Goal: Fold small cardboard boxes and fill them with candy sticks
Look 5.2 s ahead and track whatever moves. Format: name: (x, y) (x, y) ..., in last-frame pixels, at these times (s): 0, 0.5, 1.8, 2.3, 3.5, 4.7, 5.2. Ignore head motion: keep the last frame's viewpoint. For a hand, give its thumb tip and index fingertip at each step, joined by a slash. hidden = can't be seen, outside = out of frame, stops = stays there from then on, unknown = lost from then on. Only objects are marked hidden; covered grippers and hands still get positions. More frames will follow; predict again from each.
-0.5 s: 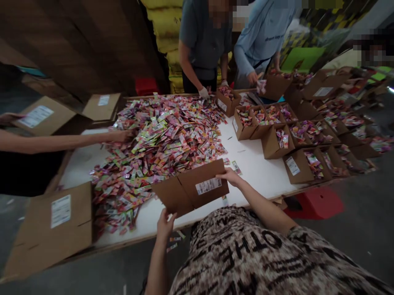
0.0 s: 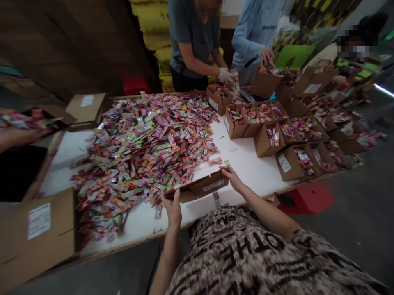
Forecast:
small cardboard box with white label: (198, 187) (206, 196) (214, 194) (188, 196) (129, 232) (123, 243) (128, 236)
left hand: (176, 190)/(164, 187) (191, 195)/(180, 187) (218, 204)/(214, 196) (195, 212)/(187, 191) (121, 247)/(121, 244) (112, 259)/(116, 253) (119, 251)/(121, 245)
right hand: (221, 171)/(218, 169) (218, 189)/(215, 179) (217, 194)/(218, 195) (189, 169)/(192, 165) (154, 179)/(149, 169) (173, 146)/(173, 139) (170, 154)/(176, 146)

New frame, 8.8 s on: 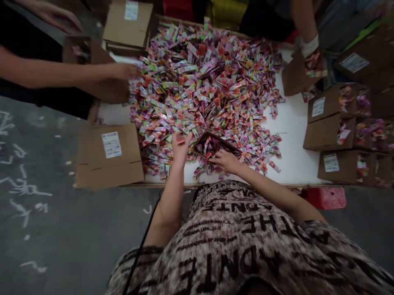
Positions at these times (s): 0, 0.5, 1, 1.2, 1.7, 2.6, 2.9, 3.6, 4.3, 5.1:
small cardboard box with white label: (215, 151) (212, 150) (240, 156) (277, 145) (310, 105) stops
labeled cardboard box full of candy: (344, 168) (344, 168) (344, 168) (344, 168) (344, 168) (332, 173) (317, 174) (261, 172) (285, 116) (284, 116)
cardboard box full of candy: (382, 170) (382, 170) (382, 170) (382, 170) (382, 170) (367, 171) (348, 170) (288, 164) (312, 114) (313, 110)
cardboard box full of candy: outside outside outside outside outside (393, 172) (373, 170) (314, 163) (337, 114) (342, 109)
handful of colorful candy sticks: (212, 148) (213, 148) (252, 165) (289, 150) (316, 102) (316, 102) (316, 102) (316, 102) (316, 102) hidden
left hand: (194, 135)/(186, 132) (187, 148)/(190, 151) (220, 136)/(227, 139) (263, 129)/(264, 132) (250, 158)/(251, 151) (276, 153)/(277, 148) (272, 147)/(272, 140) (249, 165)/(252, 156) (297, 120)/(283, 114) (154, 171)/(156, 163)
right hand: (215, 166)/(210, 159) (227, 142)/(233, 126) (257, 164)/(254, 164) (291, 153)/(289, 157) (339, 120)/(334, 120) (353, 175)/(367, 174) (339, 176)/(349, 174) (285, 170)/(293, 164) (296, 119)/(308, 118) (265, 166)/(270, 159)

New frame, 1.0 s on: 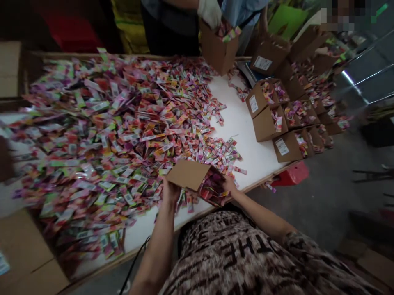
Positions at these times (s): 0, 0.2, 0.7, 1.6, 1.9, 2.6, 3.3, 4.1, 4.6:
small cardboard box with white label: (198, 180) (231, 153) (245, 104) stops
small cardboard box with white label: (25, 258) (25, 258) (25, 258) (25, 258) (25, 258) (25, 258) (25, 258) (25, 258) (1, 273)
labeled cardboard box full of candy: (289, 147) (289, 147) (289, 147) (287, 153) (277, 160) (230, 182) (229, 121) stops
cardboard box full of candy: (310, 142) (310, 142) (310, 142) (307, 142) (295, 148) (248, 166) (247, 114) (246, 110) (246, 110)
cardboard box full of candy: (323, 138) (323, 138) (323, 138) (322, 137) (309, 142) (266, 157) (263, 110) (261, 105) (261, 105)
handful of colorful candy sticks: (214, 185) (243, 153) (247, 101) (247, 101) (247, 101) (247, 101) (247, 101) hidden hidden
left hand: (166, 171)/(178, 168) (209, 144)/(213, 145) (215, 172)/(214, 164) (238, 156)/(237, 150) (231, 152)/(229, 145) (216, 180)/(216, 169) (237, 123)/(226, 121) outside/(60, 268) outside
right hand: (220, 180)/(217, 180) (245, 155)/(246, 159) (270, 111)/(267, 112) (300, 149)/(309, 144) (292, 156)/(297, 150) (248, 173)/(253, 163) (238, 121)/(248, 116) (229, 176)/(233, 166) (170, 144)/(174, 139)

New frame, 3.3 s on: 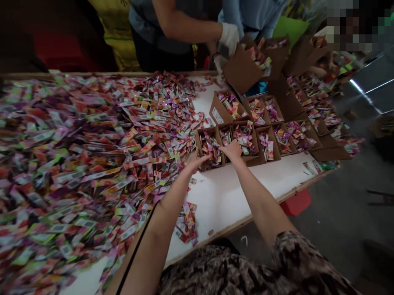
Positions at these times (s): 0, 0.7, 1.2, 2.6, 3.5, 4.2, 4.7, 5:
cardboard box full of candy: (246, 139) (245, 131) stops
small cardboard box with white label: outside outside outside outside (183, 199) (246, 163) (247, 167) (247, 167)
left hand: (212, 156)/(203, 148) outside outside outside (167, 195)/(179, 193) (161, 230)/(156, 228) outside outside
right hand: (219, 148)/(231, 142) (203, 221)/(213, 202) (124, 183)/(133, 175) outside (182, 245)/(189, 212) (248, 174)/(262, 165) (189, 233)/(189, 229) (84, 289)/(76, 283)

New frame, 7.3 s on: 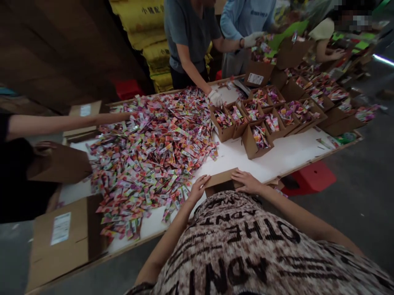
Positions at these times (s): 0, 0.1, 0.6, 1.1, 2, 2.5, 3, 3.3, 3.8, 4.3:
small cardboard box with white label: (222, 181) (220, 181) (226, 181) (225, 180) (151, 251) (140, 268) (138, 283) (136, 294) (133, 257) (143, 234)
left hand: (207, 184)/(210, 180) (210, 185)/(211, 183) (225, 183)/(225, 181) (229, 191)/(229, 172) (135, 271)/(123, 279) (130, 291)/(137, 284) unknown
right hand: (234, 191)/(229, 178) (234, 192)/(229, 179) (232, 178)/(228, 177) (230, 174)/(231, 177) (147, 177)/(138, 173) (151, 157)/(146, 147) (125, 200)/(121, 202) (150, 149)/(145, 142) (169, 172)/(167, 161) (170, 118)/(176, 112)

